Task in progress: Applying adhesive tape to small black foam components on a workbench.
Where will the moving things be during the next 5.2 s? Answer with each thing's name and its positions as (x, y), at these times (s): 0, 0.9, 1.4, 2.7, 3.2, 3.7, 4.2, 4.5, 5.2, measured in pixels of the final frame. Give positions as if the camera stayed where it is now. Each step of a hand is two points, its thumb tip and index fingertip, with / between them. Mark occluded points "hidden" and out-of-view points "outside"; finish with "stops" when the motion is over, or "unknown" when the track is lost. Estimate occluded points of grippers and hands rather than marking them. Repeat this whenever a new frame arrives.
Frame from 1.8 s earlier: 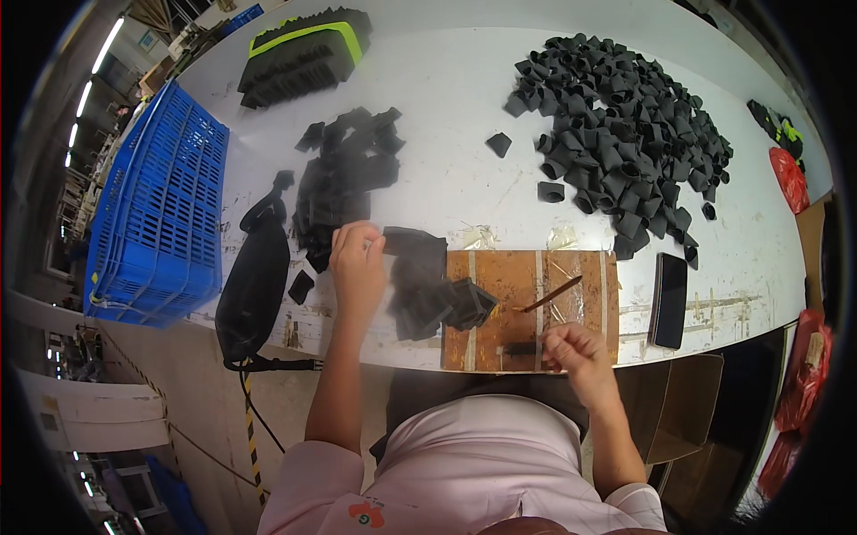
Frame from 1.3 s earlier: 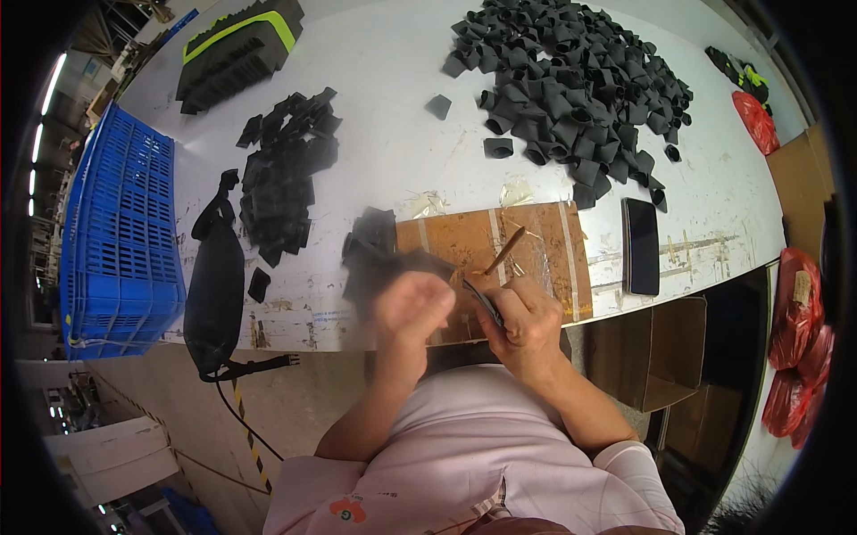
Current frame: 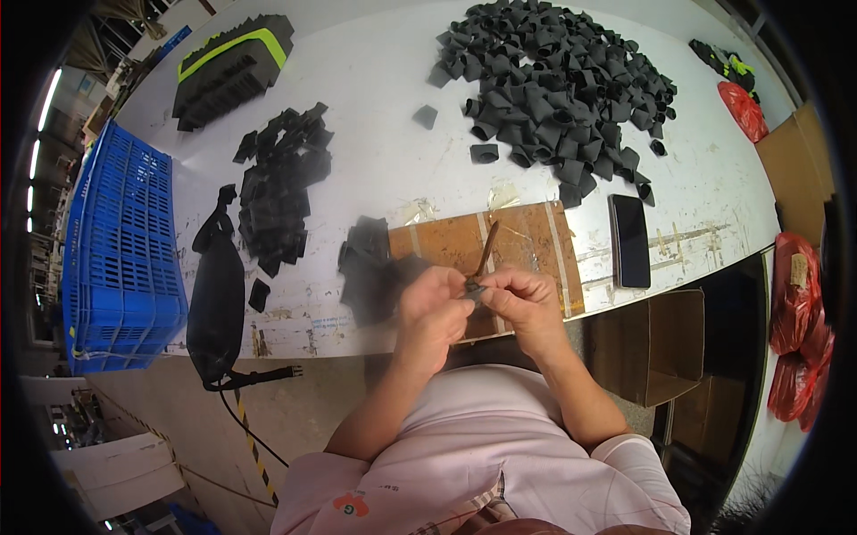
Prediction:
small black fabric sleeve: (474, 289) (472, 227) (482, 245) (458, 232) (481, 231) (489, 229) hidden hidden hidden
left hand: (469, 303)/(461, 287) (437, 214)/(453, 194) (455, 237)/(455, 212) (415, 225)/(417, 223) (474, 229)/(471, 212) (487, 245)/(486, 237) (358, 235)/(347, 231) (333, 228)/(330, 225) (453, 299)/(464, 295)
right hand: (484, 296)/(482, 294) (489, 203)/(489, 231) (498, 220)/(497, 251) (491, 246)/(499, 237) (492, 252)/(500, 229) (499, 240)/(503, 230) (562, 190)/(541, 202) (494, 297)/(490, 309) (491, 286)/(480, 293)

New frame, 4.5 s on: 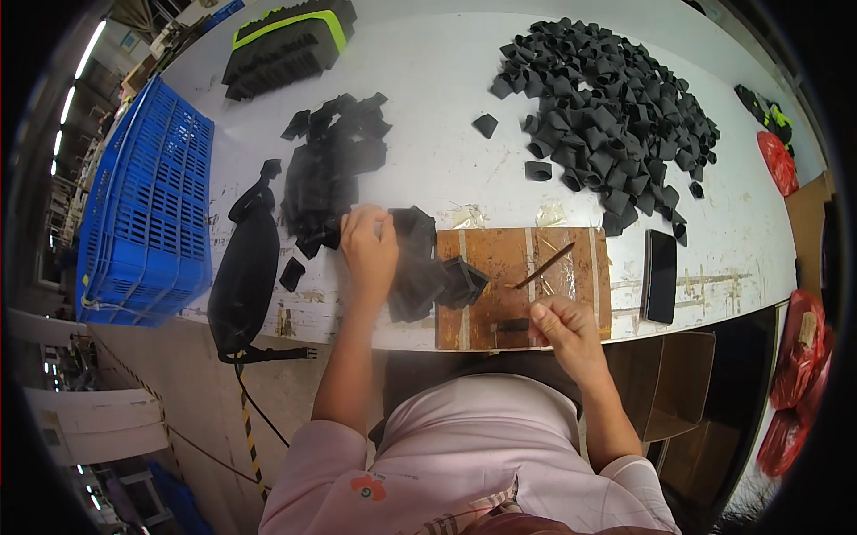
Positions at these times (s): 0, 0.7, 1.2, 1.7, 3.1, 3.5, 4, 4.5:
small black fabric sleeve: hidden (529, 317) (525, 319) (520, 320) (505, 287) (526, 307) (541, 252) (558, 262)
left hand: (383, 219)/(382, 215) (499, 306)/(508, 304) (499, 310)/(507, 308) (495, 315)/(504, 310) (493, 297)/(490, 290) (509, 304)/(510, 295) (514, 238)/(521, 225) (555, 251)/(559, 237)
right hand: (535, 310)/(527, 321) (536, 299)/(524, 304) (528, 302)/(519, 309) (524, 302)/(515, 309) (515, 303)/(518, 291) (545, 303)/(533, 301) (559, 227)/(553, 256) (534, 283)/(566, 239)

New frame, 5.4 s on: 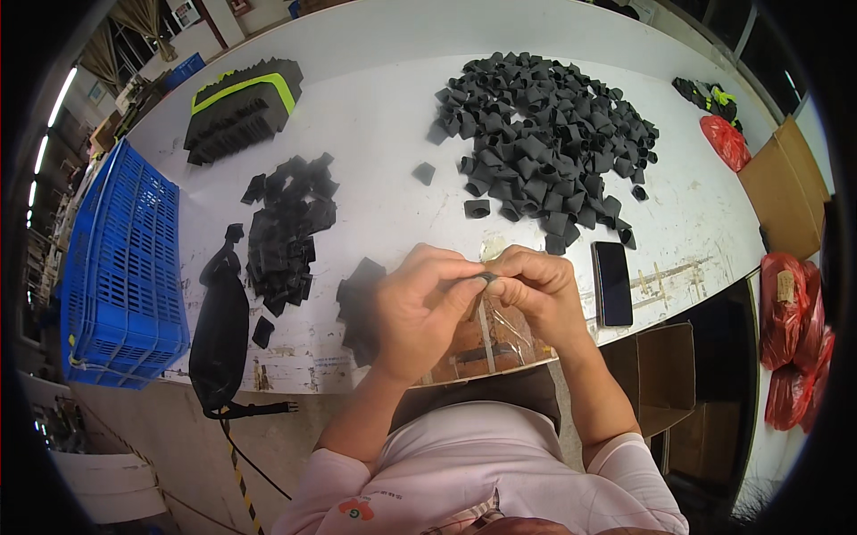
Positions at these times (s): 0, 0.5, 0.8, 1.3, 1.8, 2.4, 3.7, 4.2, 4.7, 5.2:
small black fabric sleeve: (486, 278) (480, 280) (537, 220) hidden hidden hidden hidden hidden hidden hidden
small black fabric sleeve: hidden hidden hidden hidden (482, 333) (475, 324) (475, 284) (482, 281) (487, 285) (464, 280)
left hand: (477, 280)/(475, 270) (471, 283)/(466, 278) (406, 257)/(402, 243) (361, 263)/(357, 260) (459, 334)/(463, 325) (467, 335)/(464, 331) (456, 276)/(445, 240) (461, 277)/(463, 275) (466, 278)/(476, 270) (433, 280)/(444, 271)
right hand: (490, 283)/(483, 282) (483, 290)/(485, 277) (545, 232)/(532, 227) (475, 342)/(475, 351) (489, 320)/(478, 321) (475, 338)/(485, 322) (489, 266)/(489, 283) (475, 298)/(496, 287) (473, 301)/(484, 281) (493, 298)/(492, 275)

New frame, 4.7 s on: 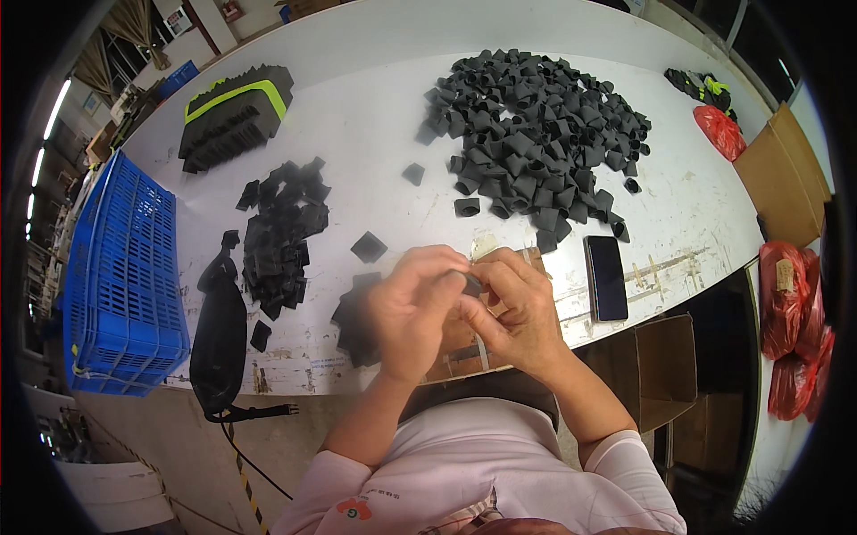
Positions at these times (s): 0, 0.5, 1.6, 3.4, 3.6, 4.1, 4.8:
small black fabric sleeve: (471, 284) (448, 280) hidden hidden hidden hidden hidden
small black fabric sleeve: (368, 247) (368, 247) (384, 249) (457, 287) (454, 293) (472, 292) (451, 282)
left hand: (449, 277)/(460, 270) (417, 280)/(428, 271) (368, 255)/(366, 254) (431, 289)/(437, 268) (425, 291)/(434, 273) (458, 290)/(464, 272) (427, 285)/(427, 278)
right hand: (458, 300)/(469, 280) (479, 297)/(476, 274) (442, 359)/(450, 350) (474, 260)/(475, 289) (469, 267)/(473, 293) (464, 313)/(482, 267) (450, 312)/(471, 284)

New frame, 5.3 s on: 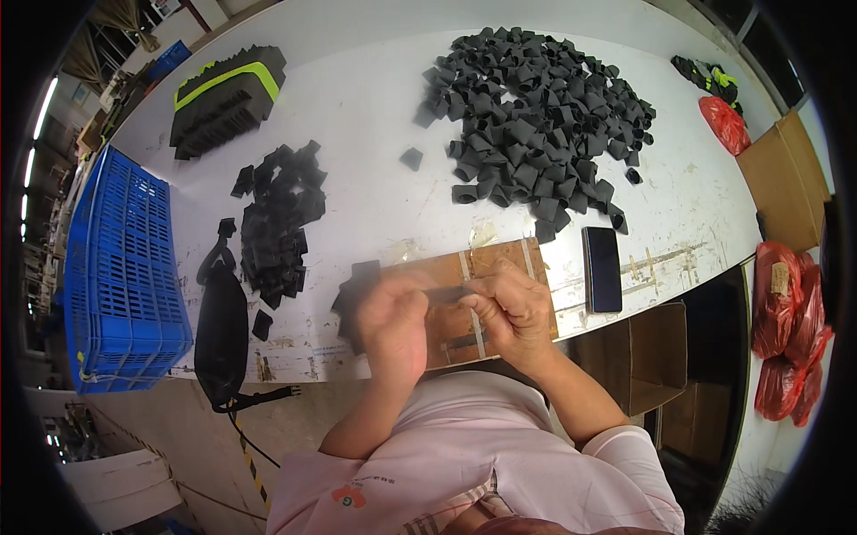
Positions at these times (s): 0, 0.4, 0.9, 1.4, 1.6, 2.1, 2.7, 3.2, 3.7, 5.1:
small black fabric sleeve: (449, 294) (467, 296) hidden hidden hidden hidden hidden hidden hidden hidden
small black fabric sleeve: hidden hidden hidden (443, 327) (459, 333) (455, 325) (465, 312) (476, 336) (468, 312) (461, 294)
left hand: (414, 296)/(423, 288) (457, 294)/(452, 294) (360, 267)/(350, 264) (416, 309)/(416, 306) (422, 323)/(437, 315) (447, 328)/(447, 332) (465, 310)/(468, 314) (467, 330)/(463, 331) (457, 310)/(458, 306) (433, 291)/(443, 268)
right hand: (462, 303)/(472, 293) (473, 302)/(477, 296) (481, 306)/(483, 322) (438, 321)/(431, 319) (465, 315)/(450, 319) (470, 318)/(480, 308) (478, 316)/(481, 314) (488, 325)/(494, 333) (473, 316)/(476, 304) (470, 273)/(470, 297)

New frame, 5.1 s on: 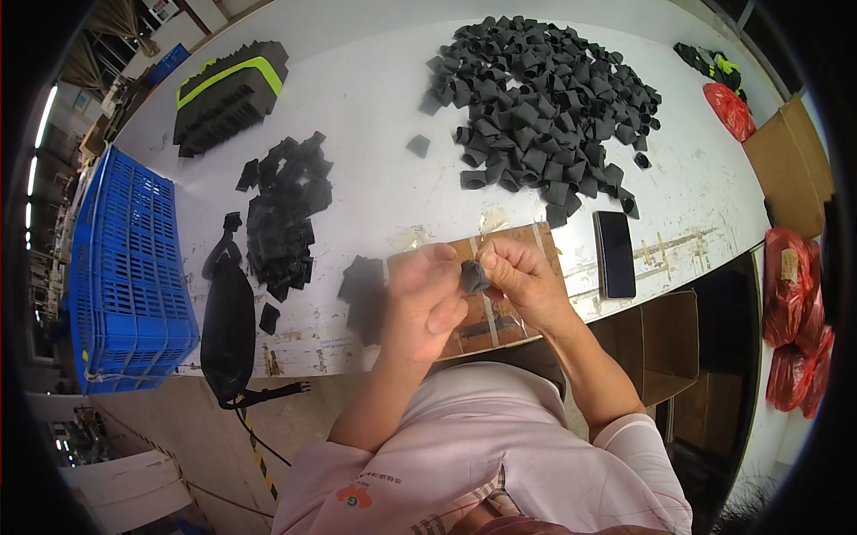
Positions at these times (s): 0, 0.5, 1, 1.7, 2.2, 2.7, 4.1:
small black fabric sleeve: (473, 277) (469, 275) (458, 272) (509, 272) (484, 302) hidden hidden
left hand: (444, 274)/(453, 251) (449, 268)/(451, 254) (428, 267)/(434, 263) (458, 313)/(447, 269) (474, 319)/(470, 317) (346, 285)/(338, 280) (442, 320)/(440, 318)
right hand: (482, 255)/(483, 281) (463, 298)/(484, 259) (485, 280)/(484, 268) (530, 281)/(515, 304) (496, 320)/(506, 304) (593, 177)/(582, 178) (452, 325)/(456, 313)

